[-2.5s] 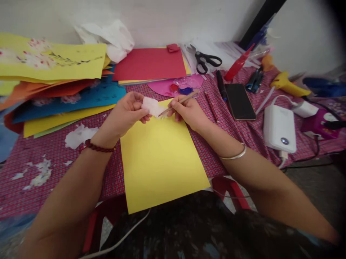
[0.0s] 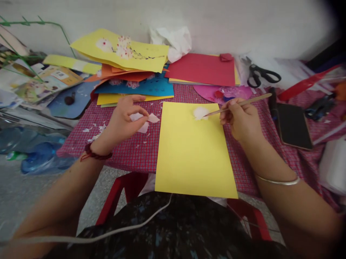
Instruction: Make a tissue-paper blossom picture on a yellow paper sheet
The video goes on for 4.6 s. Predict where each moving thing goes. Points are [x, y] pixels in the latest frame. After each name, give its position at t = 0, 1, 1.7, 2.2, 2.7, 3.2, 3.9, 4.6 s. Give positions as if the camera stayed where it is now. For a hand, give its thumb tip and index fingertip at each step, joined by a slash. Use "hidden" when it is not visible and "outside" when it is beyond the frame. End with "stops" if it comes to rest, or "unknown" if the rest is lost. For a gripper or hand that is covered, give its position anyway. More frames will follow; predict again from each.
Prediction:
thin wooden brush: [238, 105] [233, 109] [246, 103] [233, 109] [239, 105] [242, 103] [220, 117] [231, 110]
white tissue petal: [153, 119] [204, 114] [201, 112] [201, 112] [201, 112] hidden hidden hidden
white tissue petal: hidden hidden hidden [143, 126] [186, 114] [204, 116] [202, 112] [202, 112]
left hand: [148, 117]/[148, 119] [199, 116]/[200, 117] [178, 85]/[176, 91] [135, 128]/[141, 127] [183, 112]/[182, 111] [201, 120]/[200, 120] [194, 100]/[193, 103] [138, 124]/[140, 122]
right hand: [228, 98]/[225, 108] [216, 107]/[218, 116] [236, 95]/[230, 108] [218, 106]/[218, 114] [225, 97]/[224, 109] [228, 95]/[227, 108] [209, 116]/[210, 119] [216, 108]/[217, 117]

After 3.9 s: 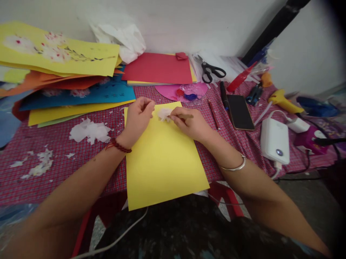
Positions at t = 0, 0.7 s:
thin wooden brush: [181, 117] [186, 110]
left hand: [154, 103]/[153, 107] [92, 141]/[95, 138]
right hand: [171, 118]/[172, 121] [173, 110]/[177, 117]

